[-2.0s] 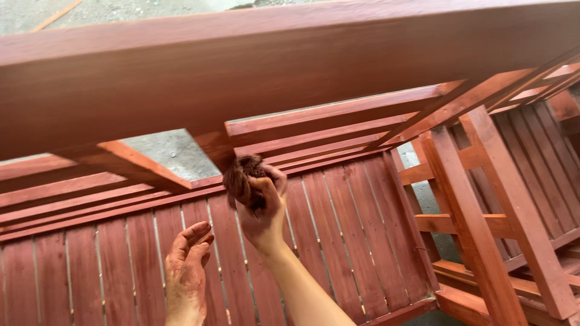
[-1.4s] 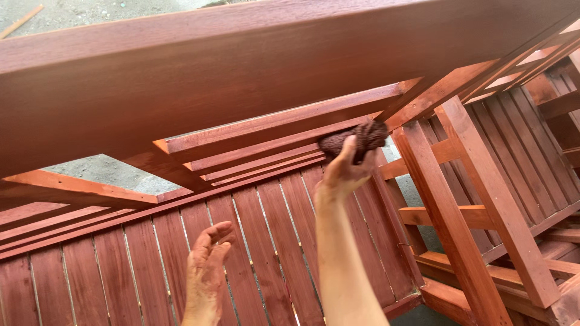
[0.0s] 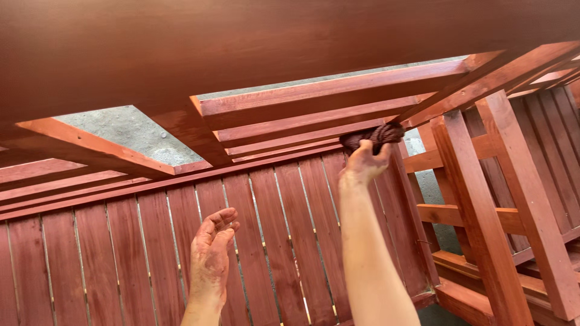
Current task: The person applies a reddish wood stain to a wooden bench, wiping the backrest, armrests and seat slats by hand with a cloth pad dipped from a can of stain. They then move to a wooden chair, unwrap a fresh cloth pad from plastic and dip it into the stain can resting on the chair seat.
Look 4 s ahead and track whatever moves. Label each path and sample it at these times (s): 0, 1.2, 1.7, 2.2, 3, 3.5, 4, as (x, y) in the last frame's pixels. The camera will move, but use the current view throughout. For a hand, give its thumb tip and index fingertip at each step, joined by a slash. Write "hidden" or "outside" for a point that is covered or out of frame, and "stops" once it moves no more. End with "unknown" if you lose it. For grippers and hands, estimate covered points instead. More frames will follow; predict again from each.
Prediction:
reddish-brown stained cloth pad: (372, 138) (336, 174) (357, 141) (243, 170) (227, 149) (237, 177) (241, 156)
left hand: (229, 228)/(232, 211) (207, 231)/(211, 215) (214, 233)/(218, 215) (174, 243)/(181, 221) (170, 250)/(183, 229) (166, 262)/(177, 242) (168, 251)/(181, 230)
right hand: (360, 146)/(385, 138) (334, 181)/(348, 165) (345, 147)/(390, 134) (236, 183)/(251, 165) (216, 158)/(226, 135) (242, 182)/(256, 169) (235, 165)/(257, 152)

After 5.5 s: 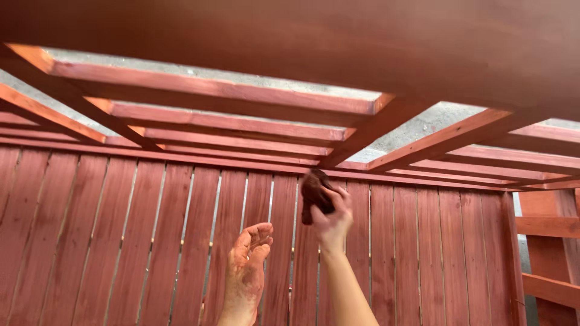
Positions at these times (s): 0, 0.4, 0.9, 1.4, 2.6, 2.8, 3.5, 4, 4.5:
reddish-brown stained cloth pad: (315, 193) (396, 156) (108, 122) (98, 125) (366, 172) (289, 166) (86, 156) (256, 170) (381, 213)
left hand: (266, 244)/(271, 226) (222, 227)/(230, 209) (113, 227)/(126, 209) (123, 219)/(137, 198) (167, 231)/(182, 215) (128, 228)/(148, 211) (93, 218)/(110, 203) (154, 225)/(171, 209) (212, 239)/(227, 224)
right hand: (315, 204)/(322, 187) (384, 156)/(420, 147) (92, 134)/(94, 109) (89, 136)/(65, 117) (354, 177)/(373, 167) (276, 169)/(303, 163) (98, 182)/(82, 161) (253, 176)/(247, 167) (374, 219)/(406, 212)

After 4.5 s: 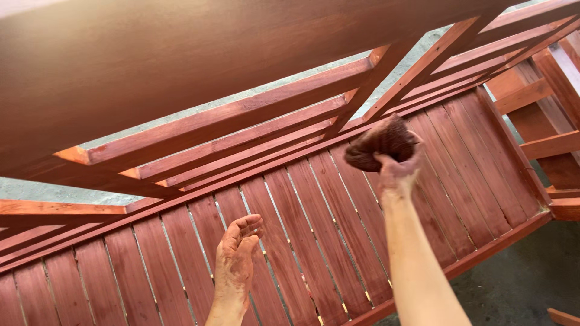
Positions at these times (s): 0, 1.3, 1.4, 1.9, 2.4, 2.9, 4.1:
reddish-brown stained cloth pad: (381, 146) (159, 212) (179, 208) (330, 145) (333, 150) (194, 205) (196, 182)
left hand: (254, 236)/(259, 219) (150, 270)/(149, 251) (156, 264)/(155, 247) (229, 237)/(232, 223) (221, 251)/(225, 235) (140, 286)/(144, 269) (114, 299)/(124, 282)
right hand: (378, 154)/(400, 134) (164, 237)/(157, 231) (184, 223)/(176, 219) (327, 153)/(325, 151) (330, 155)/(344, 137) (190, 213)/(210, 194) (192, 187)/(194, 182)

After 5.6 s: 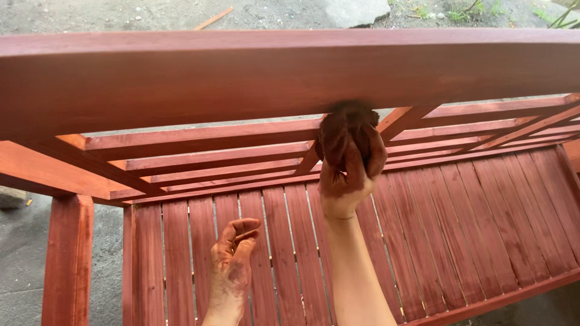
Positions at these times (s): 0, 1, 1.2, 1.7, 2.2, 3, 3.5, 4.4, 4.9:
reddish-brown stained cloth pad: (347, 136) (353, 144) (278, 144) (1, 221) (241, 146) (341, 140) (142, 151) (257, 173) (216, 211)
left hand: (251, 240)/(259, 227) (196, 246)/(201, 235) (167, 257)/(172, 242) (109, 278)/(107, 256) (184, 257)/(187, 240) (196, 255)/(204, 239) (106, 267)/(110, 251) (136, 269)/(142, 253) (137, 256)/(139, 244)
right hand: (335, 150)/(342, 139) (344, 144)/(368, 136) (266, 151)/(289, 143) (31, 230)/outside (237, 165)/(224, 158) (336, 134)/(371, 137) (115, 159)/(145, 146) (255, 164)/(280, 163) (217, 205)/(227, 189)

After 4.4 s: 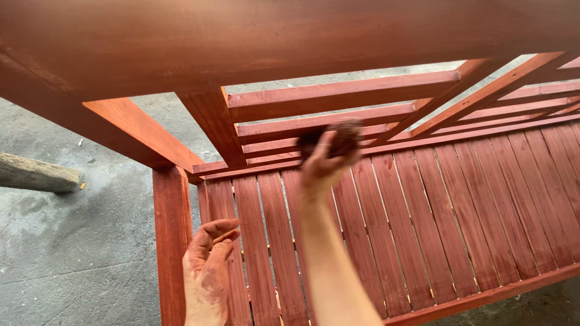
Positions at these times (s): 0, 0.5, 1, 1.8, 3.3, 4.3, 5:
reddish-brown stained cloth pad: (332, 142) (298, 181) (354, 149) (340, 184) (239, 214) (220, 160) (265, 212)
left hand: (228, 238)/(232, 223) (226, 226)/(227, 214) (243, 233)/(244, 218) (254, 223)/(255, 210) (190, 247)/(189, 232) (214, 247)/(215, 234) (246, 241)/(244, 226)
right hand: (333, 133)/(355, 132) (298, 175)/(308, 158) (350, 143)/(376, 142) (345, 178)/(354, 166) (236, 209)/(235, 192) (223, 173)/(210, 147) (256, 201)/(262, 188)

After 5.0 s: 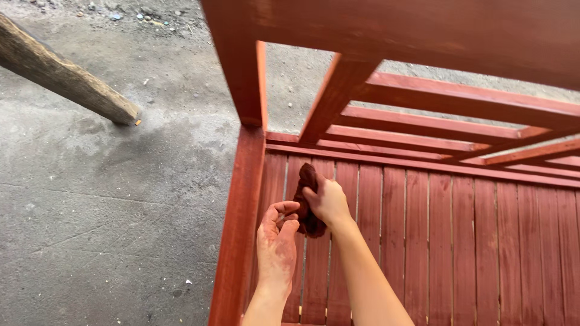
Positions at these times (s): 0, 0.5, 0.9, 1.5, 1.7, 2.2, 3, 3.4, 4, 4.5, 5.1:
reddish-brown stained cloth pad: (309, 201) (364, 243) (385, 257) (417, 277) (410, 284) (290, 306) outside outside (421, 272) (357, 249) (330, 220)
left hand: (295, 223)/(295, 208) (337, 231)/(340, 227) (380, 254)/(358, 236) (413, 239)/(399, 222) (384, 242)/(362, 215) (264, 299)/(263, 280) outside/(355, 317) (424, 318)/(425, 305) (420, 265)/(378, 246) (364, 249)/(333, 224) (304, 204)/(313, 208)
right hand: (305, 188)/(312, 177) (384, 253)/(377, 227) (431, 244)/(410, 229) (446, 255)/(396, 234) (453, 276)/(395, 237) (283, 321)/(295, 279) outside/(393, 318) outside (457, 265)/(438, 257) (371, 246)/(355, 232) (339, 219)/(323, 211)

